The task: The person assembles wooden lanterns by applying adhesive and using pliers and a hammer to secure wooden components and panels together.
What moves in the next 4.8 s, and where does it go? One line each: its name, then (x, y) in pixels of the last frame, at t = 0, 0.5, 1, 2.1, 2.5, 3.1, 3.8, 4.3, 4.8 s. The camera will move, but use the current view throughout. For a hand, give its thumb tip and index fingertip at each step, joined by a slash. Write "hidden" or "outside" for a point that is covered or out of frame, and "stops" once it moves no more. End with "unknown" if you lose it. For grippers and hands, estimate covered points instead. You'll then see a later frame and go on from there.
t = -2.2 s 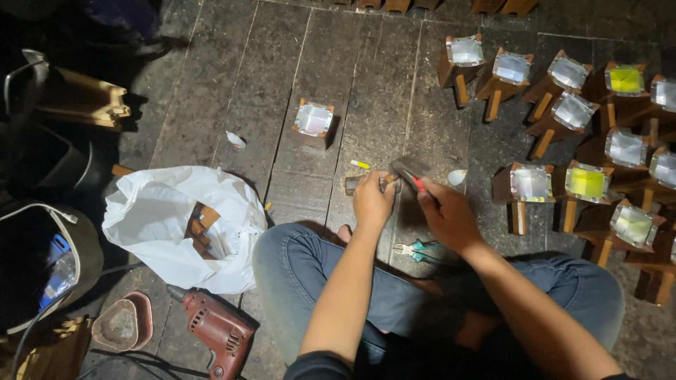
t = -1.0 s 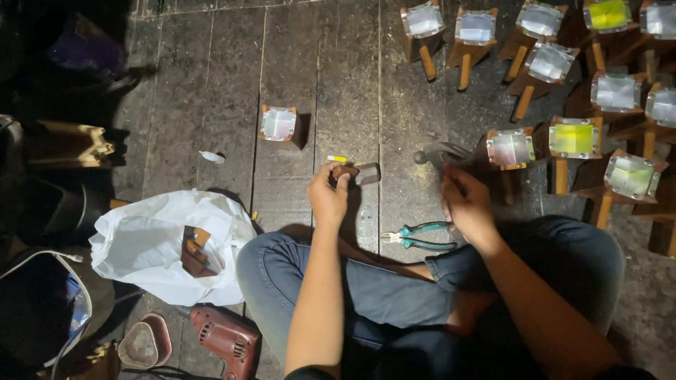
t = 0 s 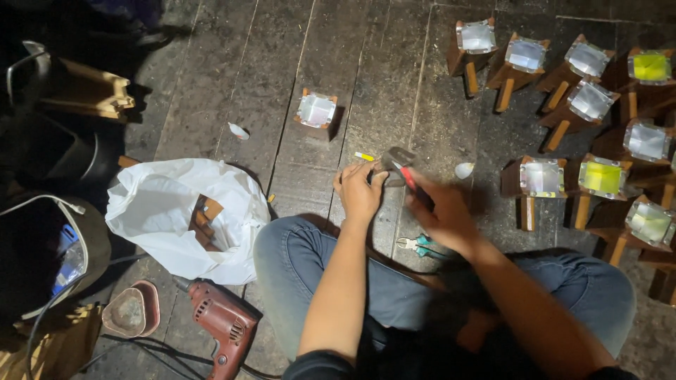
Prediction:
claw hammer with red and black handle: (409, 179) (410, 181) (408, 181) (412, 182) (411, 181) (429, 176) (456, 216) (457, 217) (456, 224)
small wooden handle with metal pin: (377, 175) (378, 173) (378, 174) (380, 174) (382, 172) (383, 172) (361, 162) (363, 162) (367, 158)
left hand: (386, 175)/(379, 166) (387, 173)/(379, 166) (384, 174)/(382, 165) (389, 174)/(380, 166) (390, 175)/(380, 165) (391, 175)/(387, 165) (361, 159)/(344, 153) (359, 160)/(342, 158) (362, 160)/(348, 168)
right hand: (404, 198)/(404, 169) (405, 199)/(402, 175) (406, 199)/(402, 176) (408, 199)/(408, 177) (411, 197)/(407, 174) (425, 197)/(426, 187) (450, 229)/(456, 208) (452, 223)/(455, 213) (457, 234)/(464, 229)

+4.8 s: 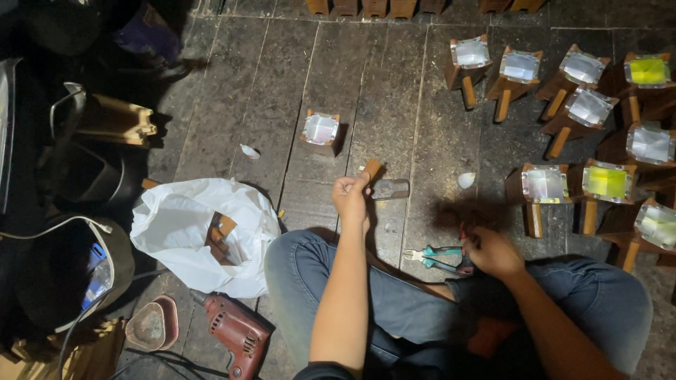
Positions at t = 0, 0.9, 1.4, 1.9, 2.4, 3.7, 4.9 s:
small wooden handle with metal pin: (371, 171) (383, 143) stops
small wooden handle with metal pin: hidden hidden hidden (231, 236) (342, 243) (390, 250) (445, 223)
left hand: (367, 173)/(354, 181) (285, 207)/(285, 200) (211, 236)/(210, 236) (227, 251)/(231, 246) (356, 264)/(345, 252) (377, 254)/(372, 233) (396, 126)/(402, 118)
right hand: (465, 243)/(472, 238) (466, 241)/(479, 239) (459, 243)/(464, 232) (459, 237)/(459, 226) (405, 249)/(403, 232) (399, 257)/(393, 242) (437, 229)/(442, 218)

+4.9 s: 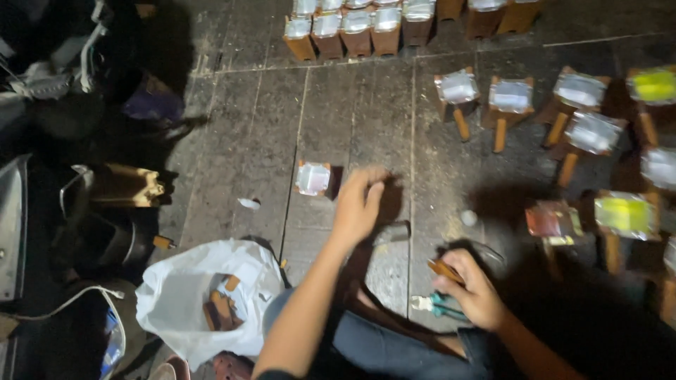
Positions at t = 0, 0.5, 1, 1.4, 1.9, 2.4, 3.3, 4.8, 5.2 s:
small wooden handle with metal pin: (446, 272) (448, 280) (451, 286) (497, 227) (459, 285) (405, 296) (435, 280) (434, 287) (421, 284)
wooden lantern box with metal-lined top: (387, 30) (387, 30) (403, 64) (434, 219) (401, 282) (369, 270) (362, 289) (368, 293) (364, 285)
left hand: (378, 184)/(384, 174) (388, 48)/(404, 17) (399, 63)/(389, 57) (416, 229)/(403, 212) (365, 255)/(390, 224) (338, 246)/(361, 216) (369, 277)/(366, 232) (378, 282)/(375, 231) (366, 269)/(365, 228)

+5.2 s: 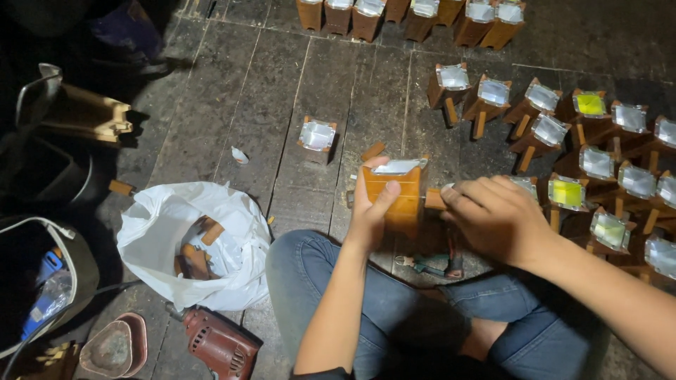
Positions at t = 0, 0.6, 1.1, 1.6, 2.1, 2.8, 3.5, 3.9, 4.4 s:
small wooden handle with metal pin: (441, 199) (457, 205) (446, 207) (442, 200) (455, 205) (451, 203) (456, 203) (447, 202) (443, 199)
left hand: (398, 184)/(387, 160) (403, 187)/(393, 163) (409, 193)/(396, 164) (399, 185)/(388, 163) (401, 184)/(393, 162) (403, 186)/(396, 166) (401, 185)/(395, 168) (411, 193)/(398, 166) (402, 187)/(392, 166)
right hand: (444, 204)/(452, 201) (443, 223)/(442, 184) (446, 203)/(456, 235) (442, 208)/(447, 194) (445, 231)/(439, 203) (452, 224)/(456, 205) (445, 232)/(441, 199) (446, 206)/(459, 230) (453, 218)/(450, 197)

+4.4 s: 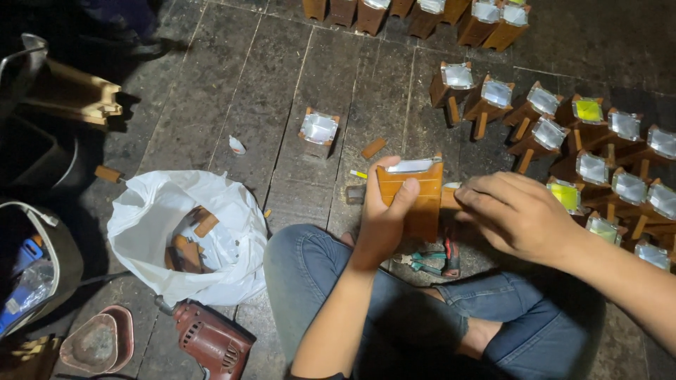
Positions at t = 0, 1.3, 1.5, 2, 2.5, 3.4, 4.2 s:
small wooden handle with metal pin: (452, 198) (454, 199) (455, 202) (454, 203) (450, 201) (453, 198) (436, 198)
left hand: (413, 184)/(401, 163) (413, 191)/(400, 162) (418, 201)/(403, 164) (404, 192)/(396, 161) (399, 191)/(392, 159) (376, 174)/(397, 156) (385, 214)/(373, 176)
right hand: (461, 218)/(460, 196) (457, 223)/(455, 195) (457, 205)/(464, 225) (459, 225)/(456, 193) (467, 225)/(459, 194) (452, 225)/(434, 186) (515, 132)/(488, 153)

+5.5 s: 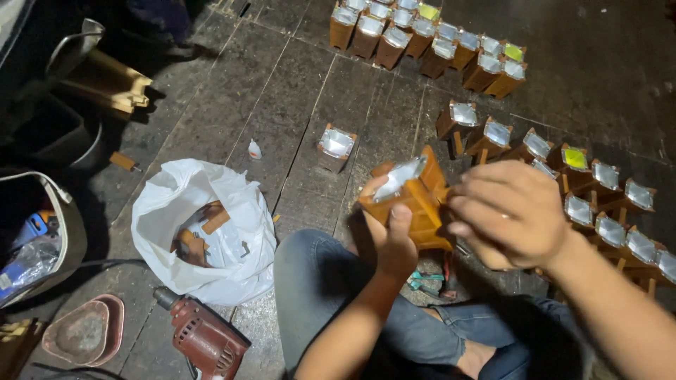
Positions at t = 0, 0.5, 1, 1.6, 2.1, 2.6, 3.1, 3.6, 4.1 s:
small wooden handle with metal pin: (449, 198) (460, 219) (468, 234) (443, 213) (457, 208) (458, 204) (460, 209) (472, 263) (504, 275)
wooden lantern box with metal-lined top: (409, 203) (413, 205) (438, 211) (402, 205) (396, 201) (393, 200) (395, 200) (392, 237) (454, 259)
left hand: (402, 209)/(388, 181) (435, 222)/(390, 190) (453, 247)/(419, 193) (396, 213)/(379, 178) (388, 216)/(365, 176) (391, 218)/(361, 178) (406, 236)/(365, 177) (351, 195)/(384, 180) (424, 219)/(446, 209)
right hand: (451, 226)/(452, 209) (459, 186)/(468, 199) (450, 242)/(464, 235) (447, 226)/(454, 207) (454, 217)/(448, 201) (443, 207)/(444, 206) (461, 216)/(444, 186) (527, 261)/(504, 227) (497, 277)/(493, 276)

